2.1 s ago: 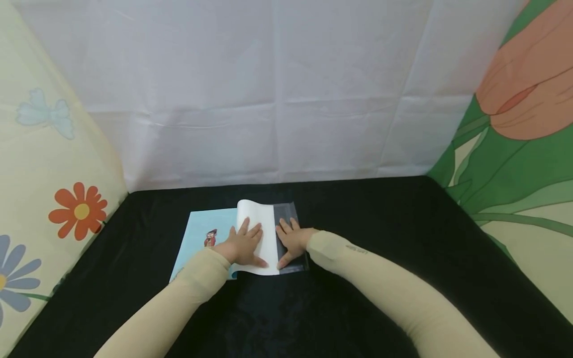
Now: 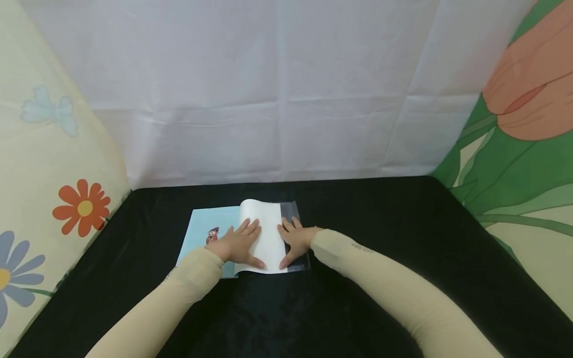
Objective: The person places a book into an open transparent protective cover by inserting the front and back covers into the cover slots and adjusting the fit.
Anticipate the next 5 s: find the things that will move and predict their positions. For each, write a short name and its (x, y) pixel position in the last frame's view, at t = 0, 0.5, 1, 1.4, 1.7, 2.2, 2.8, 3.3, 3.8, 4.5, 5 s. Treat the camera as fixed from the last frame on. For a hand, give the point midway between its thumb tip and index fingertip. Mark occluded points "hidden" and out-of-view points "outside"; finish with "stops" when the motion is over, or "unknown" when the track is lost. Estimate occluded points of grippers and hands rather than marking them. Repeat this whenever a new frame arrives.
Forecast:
blue illustrated book: hidden (234, 239) (234, 239) (234, 239) (234, 238) (233, 236) (231, 238) (224, 240) (216, 242) (212, 236) (210, 240)
transparent plastic book cover: (291, 235) (291, 235) (292, 235) (292, 236) (292, 236) (289, 230) (277, 218) (257, 215) (235, 221) (216, 232) (210, 238)
right hand: (290, 245) (289, 246) (289, 245) (288, 237) (303, 218) (303, 216) (298, 194) (273, 215) (245, 242) (230, 273) (236, 293)

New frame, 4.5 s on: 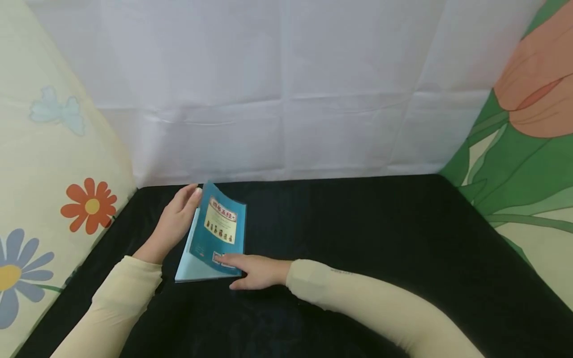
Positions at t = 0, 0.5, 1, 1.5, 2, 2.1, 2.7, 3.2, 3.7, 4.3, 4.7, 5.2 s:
blue illustrated book: (215, 235) (213, 239) (214, 238) (215, 240) (214, 239) (214, 238) (214, 237) (216, 234) (220, 229) (234, 223) (242, 224) (246, 229)
transparent plastic book cover: (218, 231) (213, 237) (214, 236) (215, 240) (214, 239) (214, 238) (214, 237) (216, 234) (220, 229) (234, 223) (242, 224) (246, 229)
left hand: (209, 187) (218, 197) (233, 229) (242, 244) (253, 250) (254, 249) (253, 243) (250, 244) (250, 229) (258, 225) (260, 222) (263, 221)
right hand: (233, 272) (238, 292) (239, 296) (258, 263) (283, 251) (284, 249) (281, 257) (279, 260) (279, 261) (275, 256) (274, 245) (277, 234)

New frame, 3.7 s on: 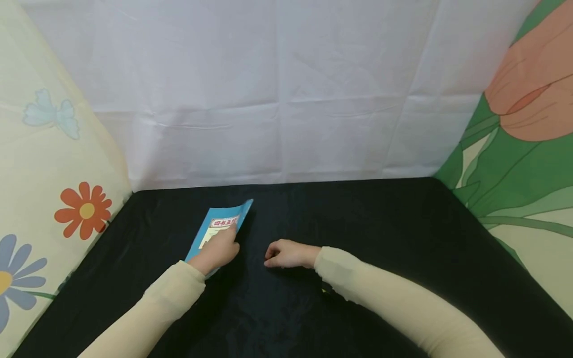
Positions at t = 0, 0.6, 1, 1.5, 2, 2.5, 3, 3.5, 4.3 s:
blue illustrated book: (218, 233) (232, 226) (239, 227) (244, 232) (252, 235) (260, 228) (268, 221) (275, 217) (287, 221)
transparent plastic book cover: (218, 233) (232, 226) (239, 227) (244, 232) (252, 235) (260, 228) (268, 221) (275, 217) (287, 221)
left hand: (247, 232) (255, 228) (258, 225) (260, 224) (264, 223) (260, 213) (258, 210) (258, 216) (269, 228)
right hand: (276, 265) (273, 259) (272, 248) (274, 237) (273, 234) (286, 224) (299, 220) (315, 210) (329, 208)

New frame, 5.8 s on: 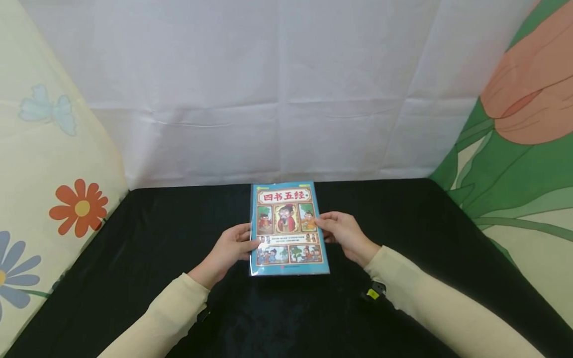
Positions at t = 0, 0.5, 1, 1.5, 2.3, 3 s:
blue illustrated book: (286, 227) (288, 231) (290, 236) (290, 236) stops
transparent plastic book cover: (286, 227) (288, 231) (290, 236) (290, 236) stops
left hand: (269, 233) (272, 238) (275, 242) (276, 244) (273, 248) (269, 241)
right hand: (328, 220) (327, 226) (327, 228) (328, 228) (327, 232) (327, 234)

